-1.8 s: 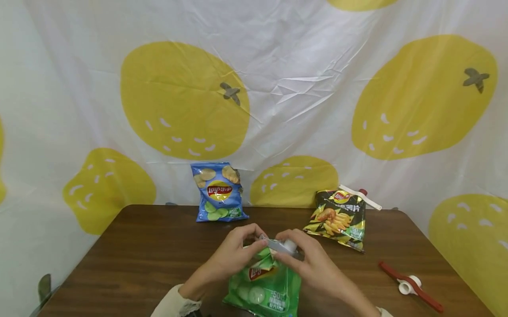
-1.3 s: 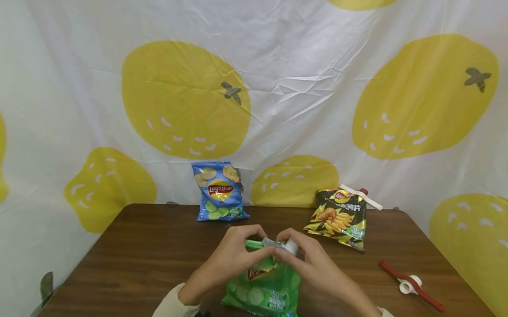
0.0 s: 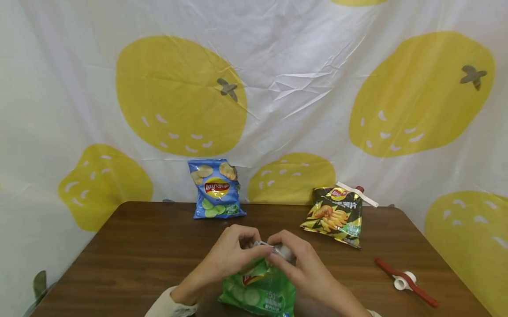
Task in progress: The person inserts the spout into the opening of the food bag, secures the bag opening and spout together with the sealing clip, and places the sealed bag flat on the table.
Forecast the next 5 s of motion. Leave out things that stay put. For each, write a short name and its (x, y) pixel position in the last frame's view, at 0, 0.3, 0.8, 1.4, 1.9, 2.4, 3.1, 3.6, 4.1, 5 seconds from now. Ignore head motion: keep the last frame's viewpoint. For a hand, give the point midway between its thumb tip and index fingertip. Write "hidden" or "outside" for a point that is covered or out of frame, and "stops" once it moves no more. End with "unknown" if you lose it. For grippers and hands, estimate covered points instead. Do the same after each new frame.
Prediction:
green chip bag: (257, 287) (259, 290) (264, 292) (274, 285) (267, 279) (269, 265) (277, 226) (282, 213) (280, 212) (267, 213)
gray sealing clip with white spout: (275, 250) (273, 253) (274, 252) (275, 243) (280, 242) (278, 224) (281, 197) (289, 193) stops
left hand: (268, 247) (265, 248) (266, 248) (254, 241) (252, 248) (251, 233) (256, 208) (261, 202) (256, 210) (203, 207)
right hand: (268, 247) (266, 249) (268, 248) (279, 243) (295, 268) (286, 261) (293, 223) (296, 215) (286, 221) (237, 214)

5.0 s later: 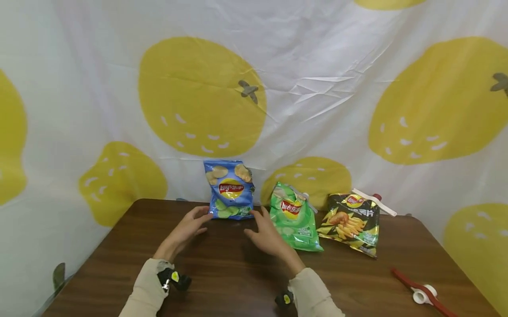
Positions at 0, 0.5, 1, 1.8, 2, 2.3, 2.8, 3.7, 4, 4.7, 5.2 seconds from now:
blue chip bag: (230, 190) (232, 191) (225, 202) (239, 190) (243, 194) (261, 214) (284, 253) (288, 266) stops
red sealing clip: (425, 294) (425, 294) (425, 294) (425, 294) (425, 294) (425, 294) (425, 294) (425, 294) (425, 294) (402, 281) (396, 282)
white plastic spout: (424, 295) (424, 295) (424, 295) (424, 295) (424, 295) (424, 295) (424, 295) (424, 295) (424, 295) (414, 291) (406, 287)
left hand: (216, 207) (214, 213) (214, 219) (220, 209) (225, 213) (236, 230) (256, 270) (263, 284) (262, 281) (261, 284) (252, 272)
right hand: (251, 216) (250, 216) (250, 216) (264, 207) (272, 212) (291, 233) (313, 270) (370, 258) (399, 262) (398, 277) (386, 274)

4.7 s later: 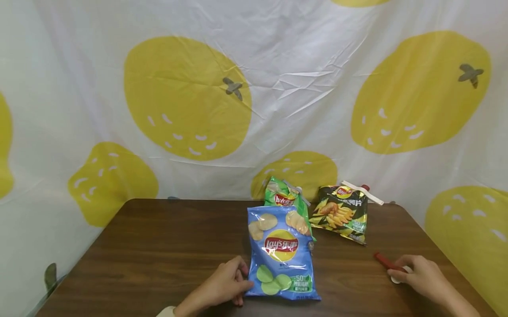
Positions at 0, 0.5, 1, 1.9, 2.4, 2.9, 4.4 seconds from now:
red sealing clip: (389, 263) (383, 263) (347, 267) (290, 288) (289, 289) (290, 282) (272, 273)
white plastic spout: (399, 275) (392, 271) (352, 265) (301, 284) (302, 285) (299, 276) (290, 277)
left hand: (255, 272) (246, 261) (264, 257) (281, 280) (281, 285) (278, 278) (269, 260)
right hand: (385, 262) (374, 260) (335, 265) (289, 283) (292, 288) (290, 274) (282, 273)

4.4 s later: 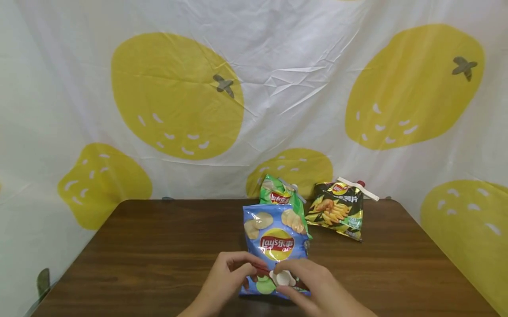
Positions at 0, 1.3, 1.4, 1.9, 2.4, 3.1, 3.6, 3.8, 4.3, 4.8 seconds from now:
red sealing clip: (265, 275) (265, 283) (266, 289) (271, 302) (268, 307) (269, 313) stops
white plastic spout: (283, 278) (280, 275) (282, 272) (293, 257) (299, 232) (304, 228) (304, 219) (303, 220) (308, 217) (307, 218)
left hand: (264, 260) (265, 263) (264, 267) (262, 291) (259, 298) (254, 303) (258, 250) (262, 232) (275, 207) (274, 206)
right hand: (277, 273) (280, 266) (281, 265) (292, 250) (300, 227) (305, 222) (304, 212) (305, 211) (309, 208) (309, 209)

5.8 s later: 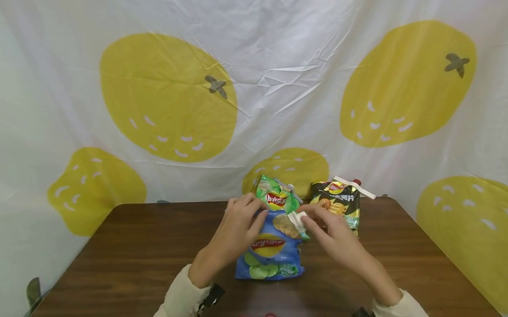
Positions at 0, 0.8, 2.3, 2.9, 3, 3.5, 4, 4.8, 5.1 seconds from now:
blue chip bag: (269, 246) (262, 252) (263, 253) (264, 257) (265, 256) (274, 253) (273, 268) stops
white plastic spout: (298, 221) (289, 226) (284, 225) (286, 227) (286, 226) (290, 220) (287, 230) stops
left hand: (271, 209) (274, 210) (271, 211) (273, 208) (274, 209) (283, 219) (285, 228) stops
right hand: (300, 211) (287, 216) (285, 217) (280, 222) (280, 221) (286, 213) (286, 214) (288, 214) (286, 219)

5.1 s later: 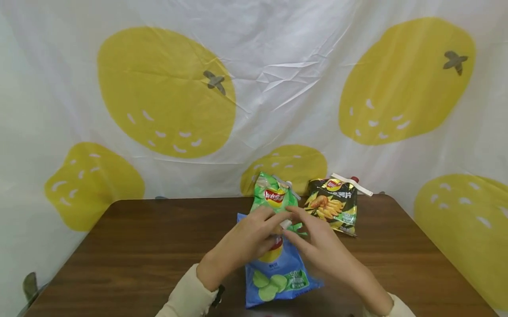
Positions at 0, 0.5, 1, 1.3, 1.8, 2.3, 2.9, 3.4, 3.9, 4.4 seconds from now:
blue chip bag: (273, 261) (270, 258) (263, 257) (260, 262) (255, 260) (259, 258) (270, 250) (275, 253) (279, 264) (276, 264)
left hand: (287, 224) (279, 215) (269, 224) (276, 226) (272, 223) (273, 219) (274, 212) (282, 217) (290, 227) (289, 221)
right hand: (284, 216) (281, 218) (279, 219) (279, 218) (275, 223) (275, 220) (284, 213) (286, 209) (287, 209) (285, 222)

